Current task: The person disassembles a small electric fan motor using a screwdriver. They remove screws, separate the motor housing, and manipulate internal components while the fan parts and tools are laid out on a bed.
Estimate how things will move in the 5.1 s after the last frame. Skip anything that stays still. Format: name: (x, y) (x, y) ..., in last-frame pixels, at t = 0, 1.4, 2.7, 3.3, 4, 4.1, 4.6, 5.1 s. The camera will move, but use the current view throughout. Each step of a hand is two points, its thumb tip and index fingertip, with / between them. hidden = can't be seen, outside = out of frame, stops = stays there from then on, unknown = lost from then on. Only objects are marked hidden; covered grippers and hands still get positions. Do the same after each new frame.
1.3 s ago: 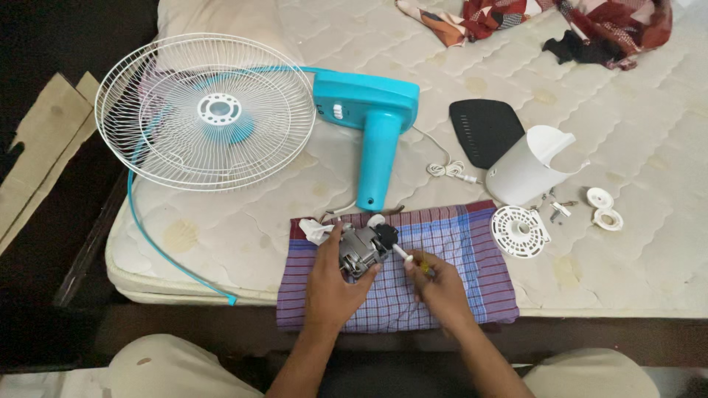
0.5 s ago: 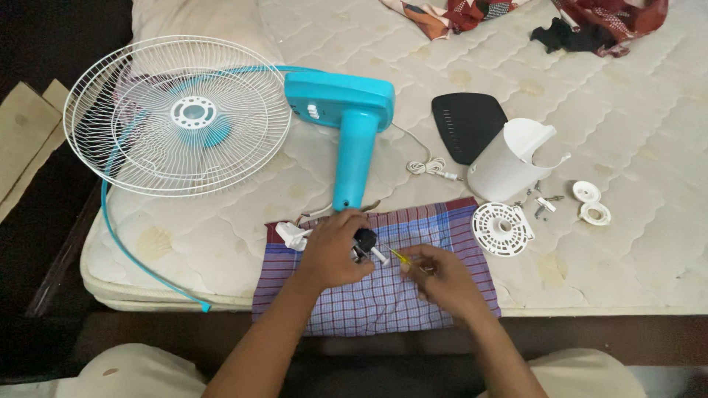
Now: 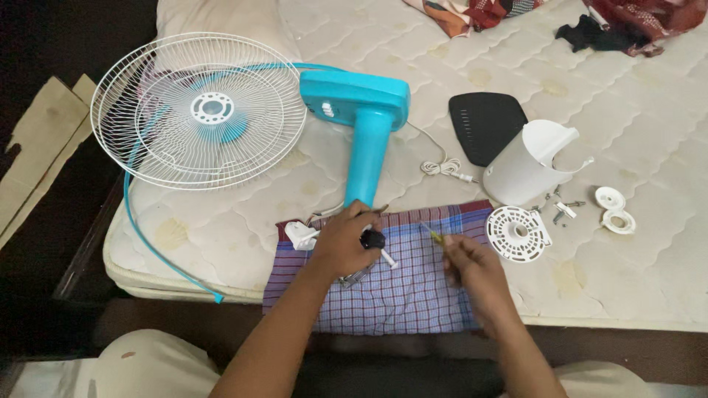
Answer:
yellow-handled screwdriver: (437, 238) (401, 257) (397, 262) (399, 260) (397, 260) (397, 262) (397, 256) (408, 263)
left hand: (375, 253)/(376, 230) (377, 252)/(362, 217) (376, 250)/(360, 218) stops
right hand: (448, 241)/(436, 244) (406, 262)/(401, 262) (402, 260)/(391, 268) (397, 260)/(395, 253) (395, 268)/(394, 261) (394, 266)/(391, 262) (396, 252)/(397, 269) (394, 259)/(397, 254)

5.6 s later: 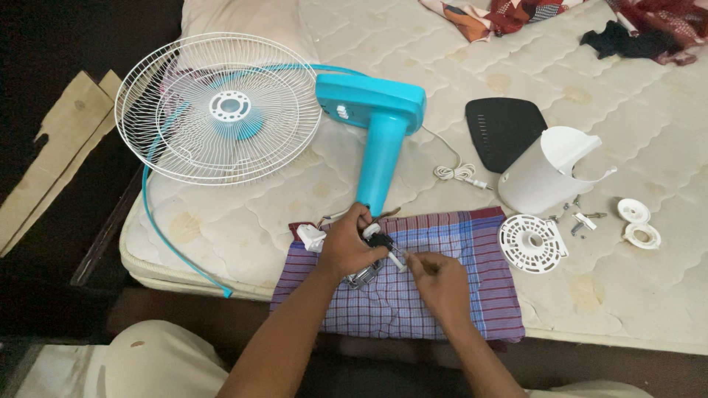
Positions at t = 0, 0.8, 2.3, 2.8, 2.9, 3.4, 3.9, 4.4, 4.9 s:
yellow-handled screwdriver: (409, 256) (411, 257) (484, 236) (556, 242) (553, 252) (539, 251) (502, 222) (556, 237) (621, 214)
round white slotted plate: (531, 243) (531, 243) (531, 243) (529, 242) (529, 242) (517, 239) (488, 195) stops
white plastic motor cover: (548, 171) (548, 171) (548, 171) (548, 171) (548, 171) (548, 171) (548, 171) (548, 171) (602, 182)
right hand: (407, 256)/(411, 260) (411, 252)/(412, 262) (479, 240)/(481, 242) (548, 240)/(557, 245) (541, 242)/(550, 248) (529, 245)/(539, 246) (495, 225)/(488, 223) (543, 225)/(540, 231) (583, 184)/(593, 205)

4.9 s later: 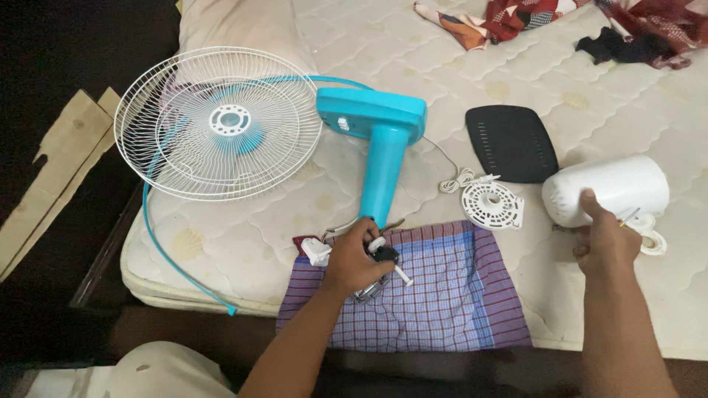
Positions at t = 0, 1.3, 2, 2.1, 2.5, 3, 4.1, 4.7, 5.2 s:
yellow-handled screwdriver: (624, 221) hidden (509, 194) (503, 208) (457, 256) (412, 282) (415, 273) (415, 271) (420, 277)
round white slotted plate: (491, 205) (489, 206) (452, 176) stops
white plastic motor cover: (605, 191) (519, 134) stops
right hand: (584, 191)/(595, 212) (508, 197)/(525, 217) (492, 196)/(498, 185) (486, 207)/(492, 195) (452, 264)/(448, 259) (427, 286)/(413, 294) (422, 279)/(412, 280) (417, 274)/(415, 274) (412, 283)/(415, 274)

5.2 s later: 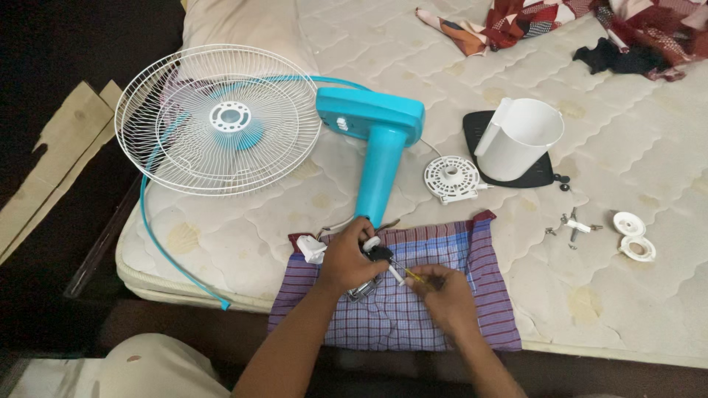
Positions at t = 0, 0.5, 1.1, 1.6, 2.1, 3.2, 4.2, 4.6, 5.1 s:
grey metal fan motor: (370, 266) (369, 267) (367, 267) (365, 266) (354, 278) (350, 275) (356, 280) stops
left hand: (385, 265)/(370, 239) (385, 265)/(370, 239) (383, 265)/(367, 239) (384, 268)/(369, 240) (379, 313)/(330, 261) (369, 303)/(336, 260) (375, 305)/(340, 258) stops

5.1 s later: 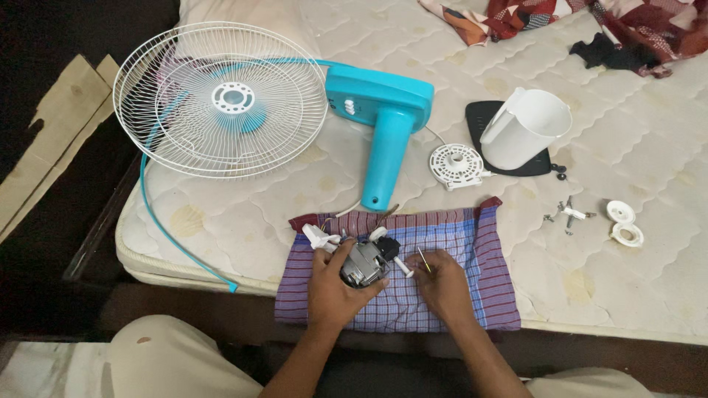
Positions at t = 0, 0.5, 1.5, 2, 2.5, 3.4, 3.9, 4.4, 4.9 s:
grey metal fan motor: (366, 261) (365, 261) (371, 258) (370, 260) (367, 259) (371, 245) (343, 237) (353, 245) (357, 248)
yellow-handled screwdriver: (426, 265) (418, 266) (579, 250) (484, 259) (421, 271) (437, 259) (399, 257) (396, 270) (403, 271)
left hand: (387, 284)/(351, 239) (382, 285)/(350, 240) (390, 284)/(356, 237) (388, 287)/(354, 236) (386, 283)/(350, 235) (390, 272)/(358, 225) (366, 250)/(331, 208) (377, 269)/(345, 227) (380, 270)/(356, 231)
right hand: (413, 273)/(409, 261) (413, 273)/(403, 260) (560, 240)/(567, 237) (487, 273)/(488, 251) (414, 278)/(412, 282) (430, 264)/(421, 258) (407, 264)/(389, 262) (407, 266)/(389, 276) (412, 268)/(393, 275)

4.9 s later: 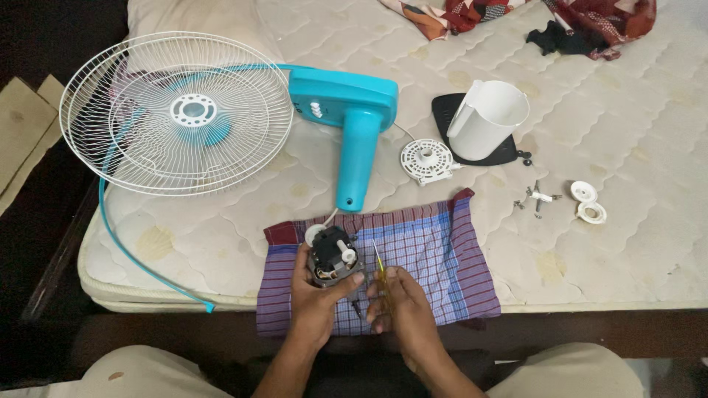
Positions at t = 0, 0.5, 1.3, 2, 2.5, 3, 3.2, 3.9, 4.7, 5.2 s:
grey metal fan motor: (334, 255) (337, 255) (314, 266) (314, 264) (314, 266) (321, 265) stops
yellow-handled screwdriver: (382, 274) (379, 274) (410, 282) hidden hidden (351, 313) (343, 307) (338, 301) (340, 293) (342, 292)
left hand: (359, 276)/(331, 238) (367, 289)/(322, 231) (339, 290)/(307, 254) (338, 287)/(304, 255) (340, 287)/(291, 245) stops
right hand: (390, 270)/(372, 279) (385, 267)/(370, 266) (393, 298)/(387, 308) unknown

